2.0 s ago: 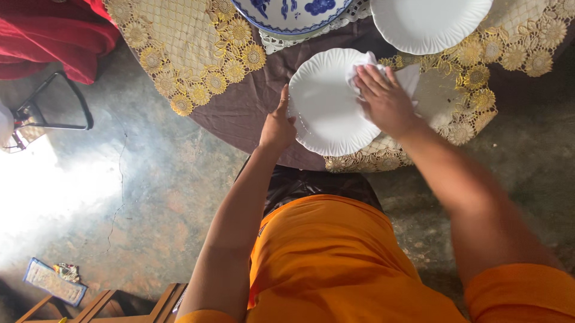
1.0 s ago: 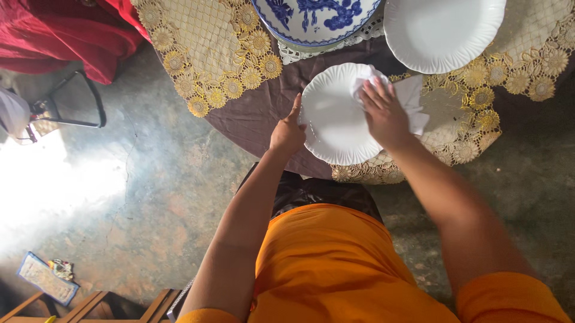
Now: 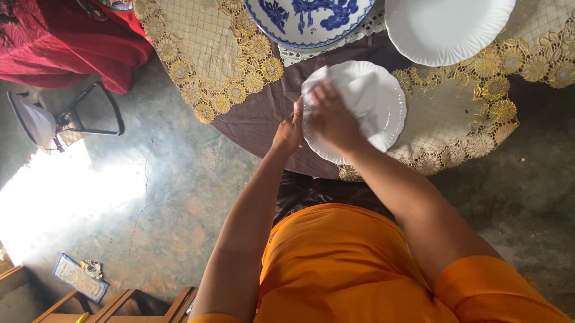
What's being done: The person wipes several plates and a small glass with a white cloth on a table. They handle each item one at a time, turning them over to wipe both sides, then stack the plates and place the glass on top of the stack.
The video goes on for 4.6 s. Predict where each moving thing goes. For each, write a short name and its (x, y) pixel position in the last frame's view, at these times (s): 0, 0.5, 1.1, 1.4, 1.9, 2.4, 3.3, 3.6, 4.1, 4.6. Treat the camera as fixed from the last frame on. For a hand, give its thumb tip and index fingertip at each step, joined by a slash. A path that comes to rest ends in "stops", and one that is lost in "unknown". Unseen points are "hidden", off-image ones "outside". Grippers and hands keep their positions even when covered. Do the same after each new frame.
large white scalloped plate: (353, 112) (352, 110) (349, 115) (349, 114) (352, 114) (355, 112) (378, 140) (378, 140) (410, 150) (424, 161)
white wiping cloth: (341, 94) (347, 99) (339, 134) (381, 111) (347, 141) (368, 84) (354, 94) (365, 163) (449, 135) (422, 165)
left hand: (297, 105)/(301, 101) (293, 104)/(302, 101) (294, 104)/(301, 99) (295, 106)/(301, 101) (306, 124)/(302, 95) (302, 120)/(299, 102) (286, 132)/(279, 115) (309, 140)/(307, 124) (359, 177)/(373, 146) (362, 184)/(382, 158)
right hand: (308, 120)/(310, 110) (319, 108)/(321, 84) (309, 149)/(301, 129) (354, 146)/(336, 129) (321, 156)/(315, 133) (341, 100)/(337, 83) (320, 120)/(322, 91) (350, 186)/(337, 169) (433, 145)/(449, 135) (422, 149)/(432, 142)

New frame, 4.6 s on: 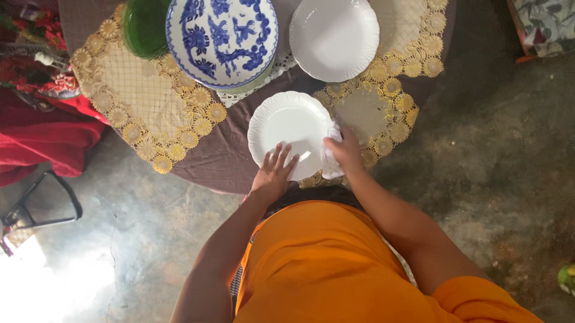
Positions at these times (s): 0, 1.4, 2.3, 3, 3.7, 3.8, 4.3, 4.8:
large white scalloped plate: (291, 135) (227, 143) (198, 153) (193, 153) (155, 125) (159, 125) (152, 122) (138, 120)
white wiping cloth: (332, 153) (260, 96) (273, 81) (247, 74) (256, 121) (258, 102) (229, 96) (209, 138)
left hand: (290, 181)/(297, 154) (237, 127)/(251, 122) (209, 126)/(238, 125) (197, 124)/(227, 123) (141, 119)/(167, 97) (142, 120)/(167, 98) (141, 126)/(160, 104) (129, 132)/(149, 104)
right hand: (326, 140)/(334, 133) (250, 122)/(239, 93) (262, 54)/(264, 51) (240, 77)/(241, 48) (257, 155)/(250, 135) (267, 125)/(260, 97) (227, 119)/(217, 89) (221, 173)/(199, 160)

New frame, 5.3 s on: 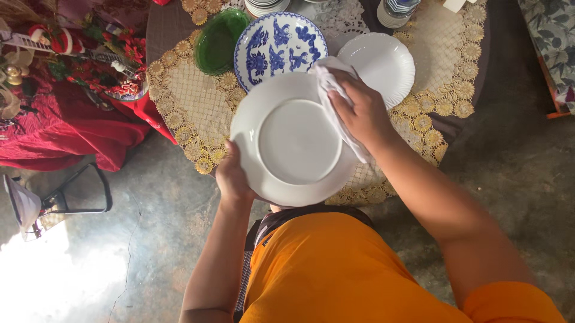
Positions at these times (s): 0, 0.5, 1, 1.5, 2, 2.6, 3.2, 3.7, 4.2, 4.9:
large white scalloped plate: (297, 139) (296, 136) (268, 147) (252, 133) (280, 148) (278, 117) (283, 117) (280, 124) (289, 132) (311, 144)
white wiping cloth: (334, 94) (271, 116) (236, 116) (295, 119) (317, 115) (263, 126) (335, 96) (293, 131) (285, 129) (291, 98)
left hand: (226, 142)/(251, 135) (241, 139)/(262, 143) (236, 144)/(253, 156) (205, 161)/(217, 175) (243, 144)/(257, 151) (223, 125)/(246, 116) (225, 134)/(247, 115) (226, 139)/(249, 129) (237, 139)/(259, 132) (279, 154)/(290, 161)
right hand: (330, 91)/(327, 73) (279, 156)/(269, 137) (234, 141)/(226, 119) (301, 91)/(291, 90) (308, 80)/(316, 81) (256, 170)/(247, 146) (331, 101)/(328, 76) (287, 166)/(278, 145) (278, 163)/(270, 143) (288, 123)/(282, 110)

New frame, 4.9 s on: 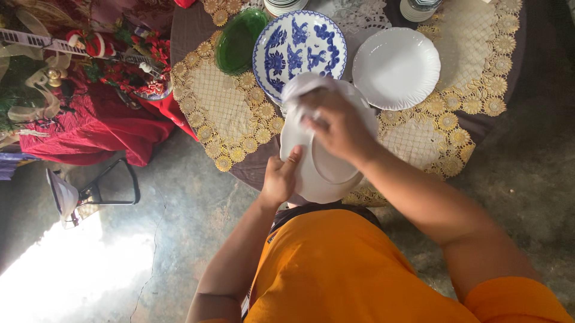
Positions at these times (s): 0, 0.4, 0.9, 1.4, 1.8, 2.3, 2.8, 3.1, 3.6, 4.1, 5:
large white scalloped plate: (329, 142) (315, 142) (314, 116) (324, 155) (318, 146) (323, 141) (327, 145) (312, 130) (337, 135) (335, 139) (362, 152)
white wiping cloth: (307, 95) (345, 89) (378, 148) (375, 180) (388, 180) (326, 113) (311, 149) (329, 167) (324, 96) (354, 137) (349, 93)
left hand: (296, 151)/(307, 159) (278, 155)/(293, 161) (250, 135)/(269, 121) (237, 125)/(295, 120) (255, 169)/(278, 133) (275, 151)/(297, 140) (265, 146)/(288, 127) (244, 142)/(279, 125) (267, 132)/(305, 122) (275, 145)/(302, 131) (325, 163)/(333, 144)
right hand: (304, 121)/(298, 108) (342, 85)/(341, 77) (382, 135)/(384, 112) (367, 194)/(375, 192) (390, 197)/(384, 194) (336, 131)/(330, 99) (281, 165)/(274, 133) (313, 193)/(295, 177) (307, 121)/(295, 102) (344, 162)/(330, 138) (338, 97)/(330, 76)

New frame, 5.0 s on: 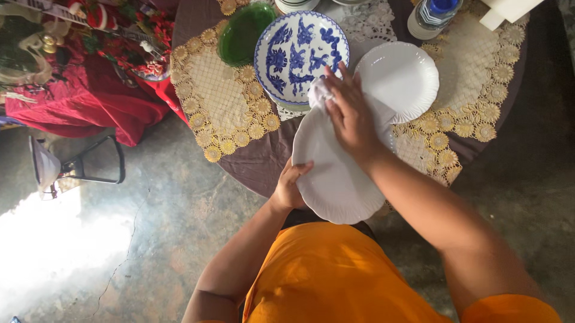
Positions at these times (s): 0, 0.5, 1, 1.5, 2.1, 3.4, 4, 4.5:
large white scalloped plate: (344, 159) (293, 127) (296, 131) (264, 113) (271, 120) (297, 64) (295, 64) (292, 61)
white wiping cloth: (337, 99) (276, 131) (278, 69) (265, 120) (285, 51) (331, 92) stops
left hand: (306, 165)/(317, 148) (226, 122)/(262, 112) (224, 113)/(262, 108) (183, 103)/(223, 93) (184, 100)/(227, 94) (260, 64)/(245, 80) stops
right hand: (327, 100)/(321, 79) (270, 162)/(256, 142) (256, 111)/(261, 78) (253, 156)/(251, 130) (282, 75)/(289, 48) (324, 79)/(333, 74) stops

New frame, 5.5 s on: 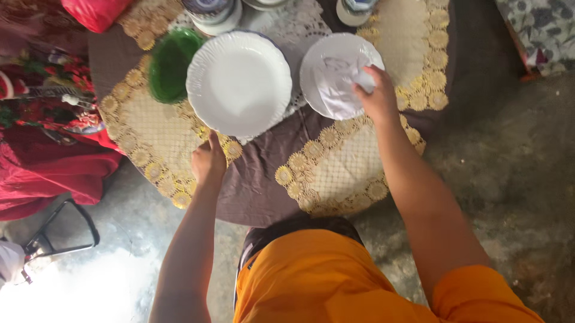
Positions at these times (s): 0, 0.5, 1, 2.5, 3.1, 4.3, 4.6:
white wiping cloth: (343, 83) (352, 80) (357, 89) (308, 167) (324, 183) (304, 152) (315, 170)
smaller white scalloped plate: (342, 75) (352, 73) (357, 86) (313, 166) (313, 170) (313, 160) (314, 161)
left hand: (211, 132)/(219, 150) (282, 167)/(276, 172) (292, 181)/(290, 181) (273, 181)/(271, 186) (271, 184)/(270, 190) (274, 177)/(270, 161) (266, 170)/(267, 164)
right hand: (359, 90)/(372, 73) (377, 96)/(380, 98) (388, 101)/(391, 103) (276, 173)/(288, 149) (303, 195)/(299, 183) (279, 163)/(273, 146) (290, 193)/(282, 182)

